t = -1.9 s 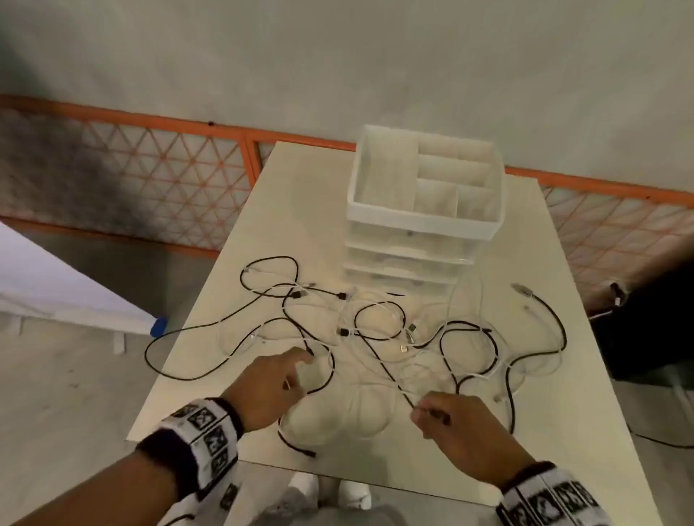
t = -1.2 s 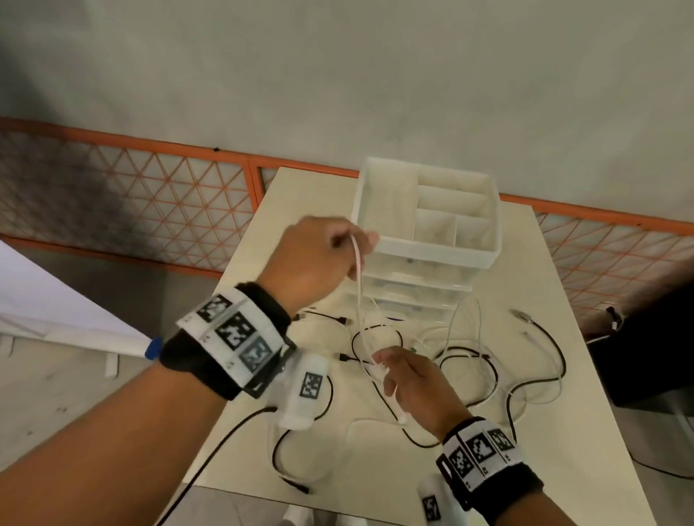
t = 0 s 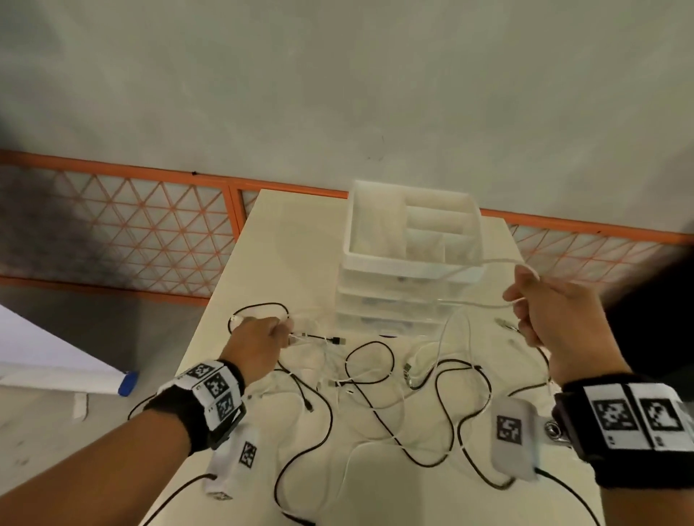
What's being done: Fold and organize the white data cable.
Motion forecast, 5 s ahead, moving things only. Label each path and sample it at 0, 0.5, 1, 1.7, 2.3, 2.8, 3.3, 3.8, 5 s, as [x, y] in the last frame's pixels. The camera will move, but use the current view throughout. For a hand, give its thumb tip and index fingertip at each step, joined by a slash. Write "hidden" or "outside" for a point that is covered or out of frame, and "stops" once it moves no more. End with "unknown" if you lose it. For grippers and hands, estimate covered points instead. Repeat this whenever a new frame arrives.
white data cable: [445, 303] [410, 365] [402, 423] [361, 298] [443, 322] [411, 310] [428, 284] [430, 280] [424, 294]
left hand: [286, 317]/[282, 347] [341, 295]/[346, 325] [354, 379]/[368, 392] [298, 338]/[310, 347] [357, 345]/[369, 351] [399, 286]/[410, 295] [406, 278]/[414, 294] [365, 297]/[374, 314] [420, 297]/[432, 306]
right hand: [520, 265]/[505, 295] [497, 312]/[501, 283] [426, 368]/[419, 333] [427, 283]/[420, 279] [527, 261]/[519, 249] [413, 315]/[406, 300] [448, 269]/[450, 278] [544, 237]/[534, 235] [436, 310]/[433, 277]

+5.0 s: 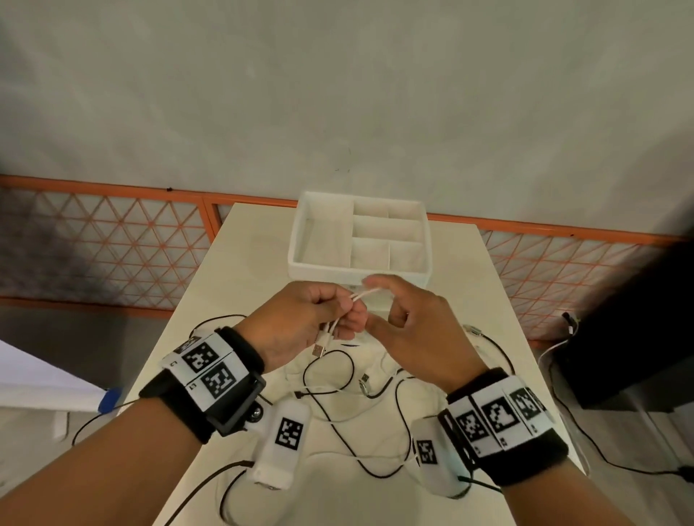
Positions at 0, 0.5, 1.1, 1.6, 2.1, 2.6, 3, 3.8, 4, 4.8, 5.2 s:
white data cable: [352, 300] [404, 330] [363, 341] [382, 291] [397, 310] [378, 264] [423, 278] [383, 288] [381, 287] [404, 266] [387, 248]
left hand: [348, 303]/[362, 312] [289, 370]/[301, 385] [312, 342]/[318, 360] [301, 334]/[311, 348] [385, 284]/[394, 296] [333, 295]/[345, 306] [321, 333]/[326, 348] [364, 286]/[374, 295] [371, 286]/[384, 298] [345, 217]/[364, 236] [295, 242]/[308, 263]
right hand: [363, 316]/[361, 283] [453, 305]/[445, 293] [376, 452]/[374, 449] [490, 246]/[488, 257] [411, 282]/[399, 266] [459, 259]/[455, 271] [543, 191]/[509, 211] [406, 292]/[408, 257] [396, 280]/[400, 282] [447, 316]/[452, 329] [468, 240]/[477, 272]

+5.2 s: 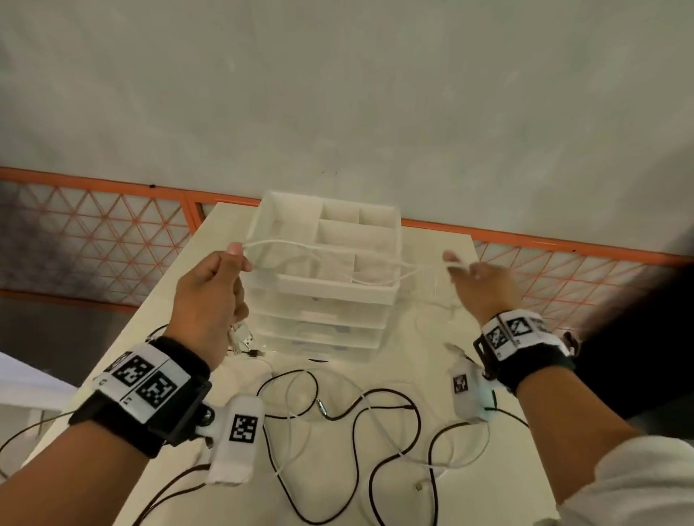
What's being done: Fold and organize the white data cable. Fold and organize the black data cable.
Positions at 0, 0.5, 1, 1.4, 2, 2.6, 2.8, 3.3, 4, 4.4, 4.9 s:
white data cable: [347, 258] [382, 325] [364, 331] [323, 369] [300, 344] [330, 314] [319, 302] [321, 310] [338, 295] [354, 312] [334, 323]
left hand: [236, 247]/[248, 272] [295, 309]/[299, 333] [337, 324]/[354, 347] [271, 379]/[286, 392] [279, 353]/[280, 369] [267, 312]/[274, 320] [283, 308]/[290, 320] [300, 329]/[308, 340] [286, 288]/[282, 317] [279, 301]/[273, 329] [325, 302]/[330, 334]
right hand: [444, 252]/[454, 289] [448, 291]/[442, 256] [371, 343]/[381, 322] [358, 381]/[354, 351] [319, 333]/[319, 343] [391, 285]/[391, 296] [365, 288]/[366, 305] [413, 231]/[405, 252] [427, 292]/[418, 305] [455, 235]/[449, 227] [339, 344]/[346, 294]

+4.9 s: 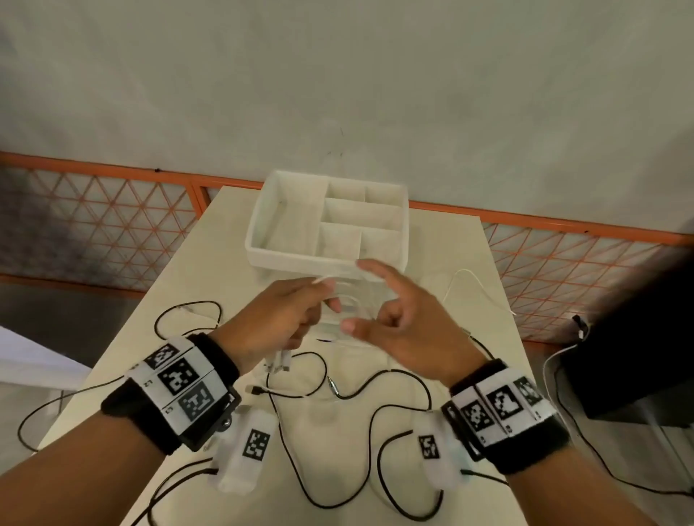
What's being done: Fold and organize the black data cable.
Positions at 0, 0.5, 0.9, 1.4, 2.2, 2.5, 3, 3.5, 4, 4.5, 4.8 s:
white data cable: [342, 298] [325, 354] [330, 359] [299, 316] [347, 326] [347, 325] [354, 328] [348, 339] [316, 329] [331, 323] [326, 329]
thin black data cable: [336, 505] [336, 505] [313, 509] [280, 362] [361, 264] [382, 289] [395, 298] [353, 339] [326, 319] [336, 316] [340, 320]
left hand: [333, 277]/[338, 309] [255, 358]/[267, 378] [261, 360]/[253, 380] [285, 324]/[289, 341] [274, 317]/[271, 340] [277, 314]/[276, 333] [285, 313]/[286, 332] [285, 292]/[292, 318] [319, 309]/[321, 335] [316, 303]/[313, 329] [326, 311]/[329, 336]
right hand: [347, 319]/[353, 269] [374, 374]/[374, 323] [282, 474]/[301, 450] [305, 347]/[296, 355] [464, 204]/[459, 214] [479, 211]/[466, 212] [447, 218]/[453, 198] [433, 306]/[428, 301] [356, 309]/[356, 306] [369, 318]/[367, 318] [357, 316]/[358, 317]

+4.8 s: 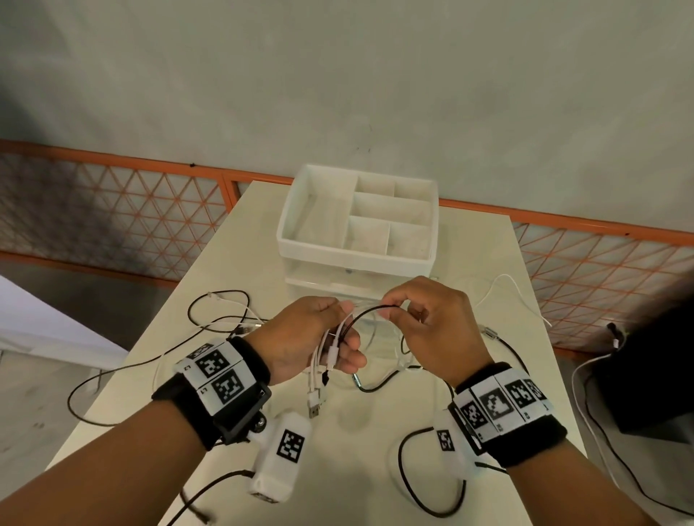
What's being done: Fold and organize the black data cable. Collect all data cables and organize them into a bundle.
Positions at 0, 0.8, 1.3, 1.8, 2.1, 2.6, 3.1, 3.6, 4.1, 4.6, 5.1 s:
white data cable: [352, 320] [380, 332] [398, 339] [410, 326] [413, 317] [372, 339] [346, 331] [372, 344] [374, 341] [376, 344] [350, 382]
thin black data cable: [372, 308] [383, 305] [398, 337] [404, 341] [407, 339] [394, 332] [386, 298] [377, 339] [382, 337] [376, 344] [351, 386]
thick black data cable: [404, 477] [404, 477] [404, 477] [406, 462] [408, 442] [462, 355] [408, 320] [464, 253] [442, 319] [425, 378] [442, 383]
left hand: [353, 302]/[356, 327] [353, 314]/[363, 329] [350, 353]/[342, 379] [344, 320]/[337, 344] [344, 304]/[339, 330] [326, 299]/[328, 316] [345, 266]/[342, 299] [328, 296]/[309, 319] [330, 298]/[316, 327] [332, 302]/[337, 331] [293, 383]/[312, 390]
right hand: [383, 309]/[385, 309] [398, 302]/[399, 302] [424, 312]/[423, 309] [510, 390]/[524, 382] [496, 362]/[492, 369] [472, 270]/[460, 281] [397, 310]/[407, 324] [475, 221]/[483, 234] [465, 326]/[471, 323] [414, 357]/[413, 327] [370, 390]/[369, 367]

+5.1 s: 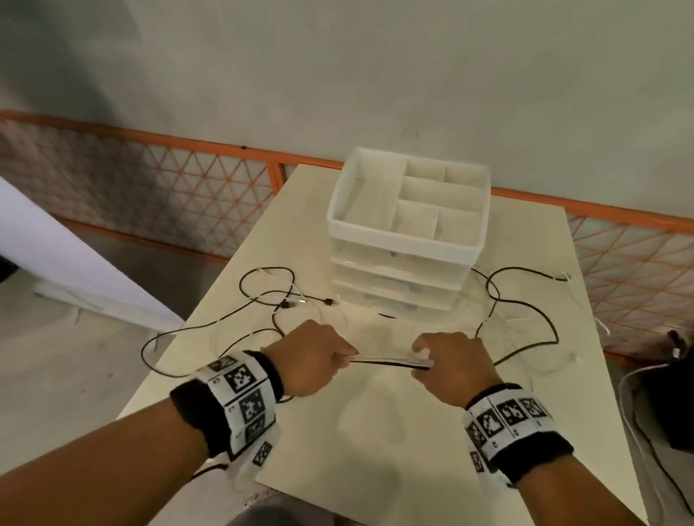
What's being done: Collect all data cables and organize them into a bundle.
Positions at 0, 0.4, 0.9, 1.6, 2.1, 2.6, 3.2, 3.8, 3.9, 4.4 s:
white data cable: [390, 359] [377, 346] [356, 336] [380, 317] [430, 302] [377, 253] [384, 250] [404, 242] [386, 247] [361, 269]
thin black data cable: [390, 363] [377, 343] [354, 331] [375, 311] [428, 300] [375, 255] [380, 251] [402, 240] [385, 245] hidden
thick black data cable: [488, 363] [475, 369] [450, 362] [452, 305] [462, 293] [428, 281] [439, 269] [452, 269] [446, 267] [424, 268]
black USB cable: hidden [290, 384] [315, 370] [391, 364] [361, 334] [330, 326] [367, 352] [364, 343] [373, 339] [345, 346]
long black USB cable: [201, 326] [201, 326] [201, 326] [191, 322] [203, 298] stops
left hand: [338, 354]/[354, 363] [305, 349]/[308, 340] [301, 389]/[302, 393] [308, 340]/[309, 319] [289, 268]/[291, 275] [311, 248]/[310, 241] [263, 281]/[274, 261] [335, 275]/[347, 294] [346, 271]/[358, 289] [367, 229]/[379, 240]
right hand: [409, 369]/[408, 347] [371, 350]/[368, 375] [351, 336]/[338, 345] [393, 328]/[362, 312] [443, 315]/[419, 309] [384, 260]/[366, 280] [386, 262]/[373, 280] [406, 251]/[391, 274] [387, 258]/[372, 278] [344, 291]/[340, 296]

